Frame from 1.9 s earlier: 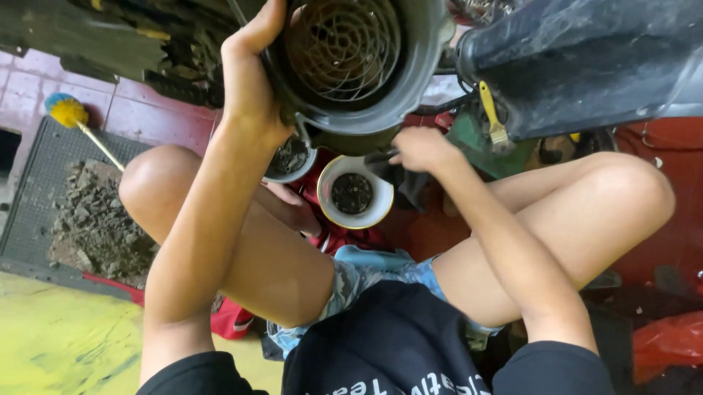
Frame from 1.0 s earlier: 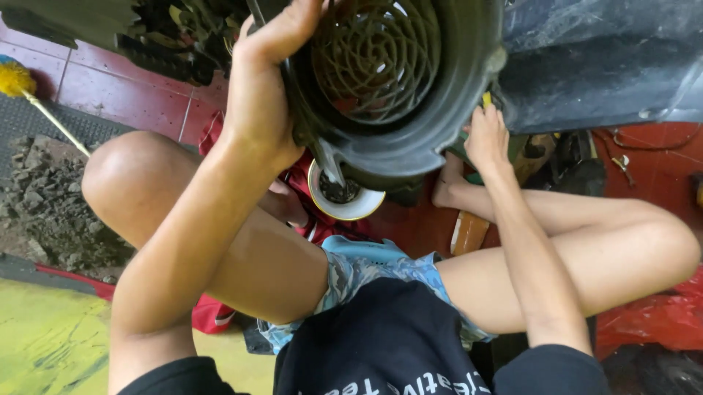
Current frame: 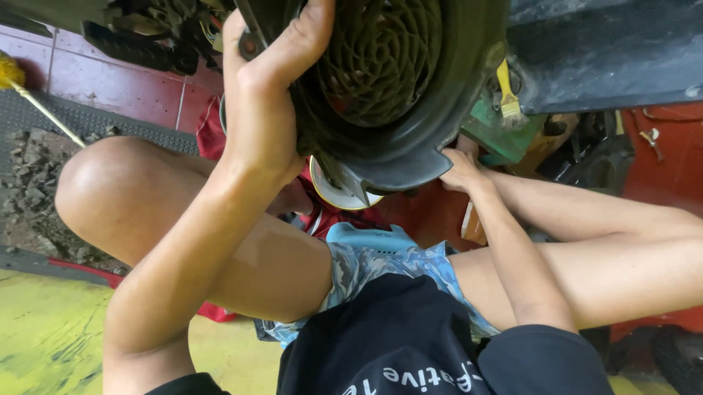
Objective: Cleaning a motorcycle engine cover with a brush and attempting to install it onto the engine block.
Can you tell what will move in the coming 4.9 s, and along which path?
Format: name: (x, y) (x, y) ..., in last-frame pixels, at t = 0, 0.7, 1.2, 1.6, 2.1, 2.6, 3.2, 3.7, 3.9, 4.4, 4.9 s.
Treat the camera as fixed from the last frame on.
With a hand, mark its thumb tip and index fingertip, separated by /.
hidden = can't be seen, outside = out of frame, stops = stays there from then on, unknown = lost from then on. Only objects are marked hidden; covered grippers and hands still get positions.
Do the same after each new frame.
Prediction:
grey plastic engine fan cover: (382, 71) (375, 67) (329, 2) (325, 3) (400, 59) (397, 56) (389, 67) (390, 66) (392, 75) (388, 61) (397, 64)
dark grey rag: hidden hidden (502, 97) (473, 179) (362, 189) (372, 191) (376, 188) (357, 192) (364, 201) (364, 188) (364, 199)
left hand: (313, 9)/(317, 9) (308, 12)/(331, 6) (250, 17)/outside (286, 64)/outside (353, 107)/outside (360, 102)/outside (366, 103)/(352, 22) (382, 109)/(358, 23) (387, 118)/(355, 26) (375, 128)/(355, 22) (386, 106)/(367, 18)
right hand: (429, 159)/(435, 163) (434, 151)/(432, 141) (554, 87)/(545, 74) (572, 111)/(533, 78) (415, 133)/(408, 106) (390, 145)/(382, 131) (391, 135)/(390, 112) (384, 132)/(384, 141) (390, 134)/(386, 149) (376, 136)/(375, 137) (378, 142)/(374, 133)

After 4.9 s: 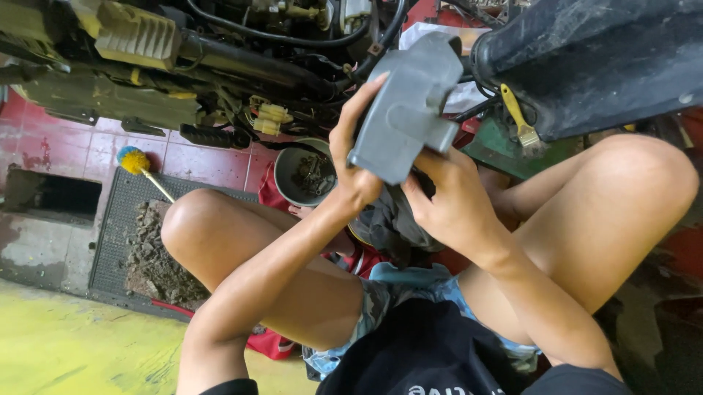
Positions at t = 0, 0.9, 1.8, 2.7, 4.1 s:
grey plastic engine fan cover: (406, 110) (404, 113) (402, 116) (393, 109) (382, 85)
dark grey rag: (393, 222) (399, 203) (392, 216) (407, 186) (434, 211)
left hand: (401, 143)/(379, 80) (385, 163)/(378, 78) (396, 116)/(364, 79) (382, 127)/(362, 85) (348, 130)/(338, 72)
right hand: (400, 172)/(397, 165) (397, 179)/(399, 172) (398, 178)/(392, 182) (424, 178)/(416, 150) (459, 160)/(454, 143)

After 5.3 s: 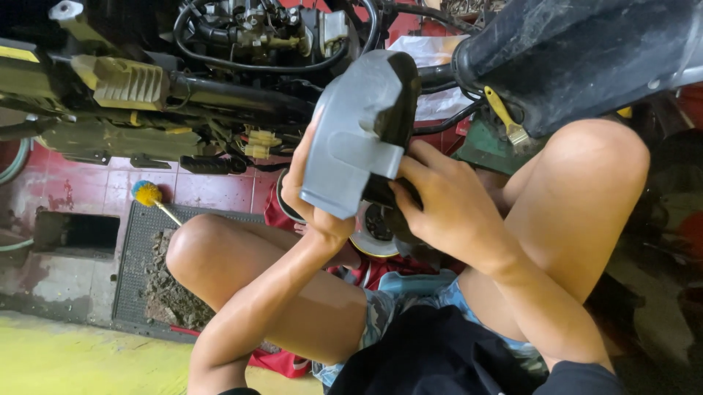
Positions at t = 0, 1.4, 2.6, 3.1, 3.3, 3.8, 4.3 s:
grey plastic engine fan cover: (360, 132) (348, 127) (375, 131) (382, 125) (370, 120) (353, 108) (368, 137)
dark grey rag: (398, 214) (394, 221) (387, 237) (394, 232) (408, 225) (392, 203) (389, 223)
left hand: (333, 174)/(318, 118) (316, 138)/(297, 100) (351, 164)/(341, 112) (358, 155)/(354, 110) (348, 151)/(335, 101) (329, 150)/(320, 91) (334, 161)/(329, 111)
right hand: (399, 190)/(389, 174) (386, 199)/(386, 204) (383, 188)/(389, 196) (385, 178)/(387, 178) (394, 171)/(389, 170) (400, 171)/(396, 168) (388, 188)/(382, 172)

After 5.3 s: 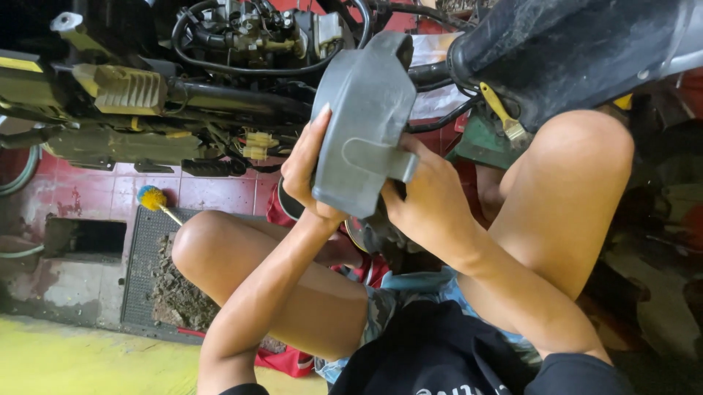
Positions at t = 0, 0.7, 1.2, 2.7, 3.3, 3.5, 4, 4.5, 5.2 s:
grey plastic engine fan cover: (365, 123) (316, 88) (357, 112) (359, 116) (356, 118) (356, 117) (359, 109) (347, 106) (357, 114)
dark grey rag: (387, 233) (448, 168) (399, 192) (375, 190) (371, 192) (369, 193) (394, 188) (398, 188) (394, 194)
left hand: (338, 185)/(334, 110) (276, 128)/(269, 103) (331, 139)/(333, 75) (328, 144)/(328, 92) (330, 146)/(330, 91) (329, 146)/(329, 92) (332, 139)/(328, 79) (303, 125)/(312, 103) (325, 148)/(319, 86)
right hand: (380, 177)/(382, 154) (467, 124)/(467, 113) (401, 158)/(395, 150) (380, 173)/(375, 169) (379, 176)/(372, 172) (379, 179)/(371, 175) (400, 188)/(387, 164) (412, 176)/(391, 148) (421, 187)/(407, 166)

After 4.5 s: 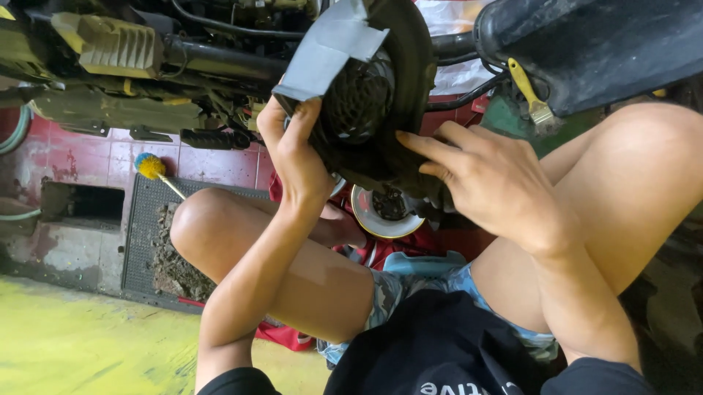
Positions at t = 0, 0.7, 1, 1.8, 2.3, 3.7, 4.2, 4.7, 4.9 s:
grey plastic engine fan cover: (360, 86) (372, 96) (396, 104) (383, 98) (381, 107) (382, 106) (383, 120) (374, 123) (371, 120)
dark grey rag: (412, 178) (407, 185) (397, 193) (396, 181) (388, 186) (414, 164) (437, 151) stops
left hand: (311, 105)/(321, 81) (335, 133)/(331, 61) (355, 159)/(355, 71) (348, 134)/(350, 66) (344, 138)/(347, 79) (344, 142)/(348, 79) (350, 156)/(339, 104) (342, 161)/(332, 111) (331, 163)/(326, 111)
right hand: (428, 166)/(406, 134) (437, 178)/(423, 155) (410, 178)/(402, 141) (409, 157)/(424, 156) (395, 173)/(411, 174) (396, 178)/(400, 168) (390, 175)/(406, 192) (405, 173)/(396, 159) (390, 175)/(387, 160)

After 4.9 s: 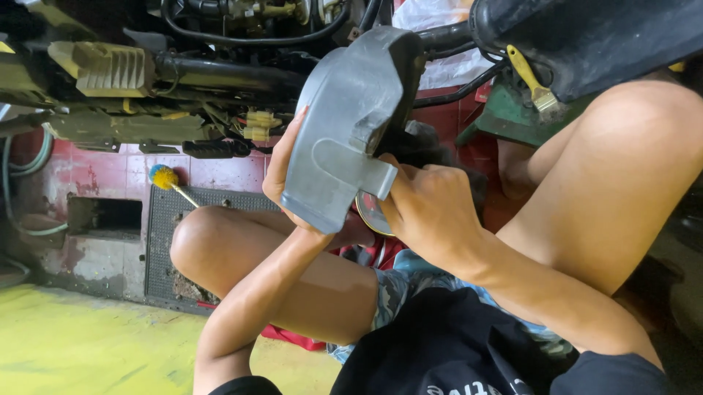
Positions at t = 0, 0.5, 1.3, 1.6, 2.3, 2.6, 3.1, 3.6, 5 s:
grey plastic engine fan cover: (354, 126) (351, 120) (361, 127) (375, 135) (366, 131) (373, 124) (376, 128) (361, 123) (349, 106)
dark grey rag: (423, 151) (419, 155) (419, 152) (388, 219) (379, 224) (386, 222) (386, 226) (382, 219) (408, 155)
left hand: (316, 173)/(308, 119) (313, 167)/(314, 106) (315, 195)/(335, 113) (331, 168)/(345, 110) (326, 162)/(338, 104) (331, 157)/(349, 99) (335, 156)/(355, 102) (320, 156)/(334, 101) (309, 156)/(305, 87)
right hand: (379, 179)/(375, 164) (361, 185)/(381, 192) (375, 187)/(390, 194) (386, 190)/(385, 193) (376, 176)/(389, 194) (381, 171)/(389, 181) (386, 177)/(381, 176) (381, 170)/(405, 185) (370, 184)/(375, 179)

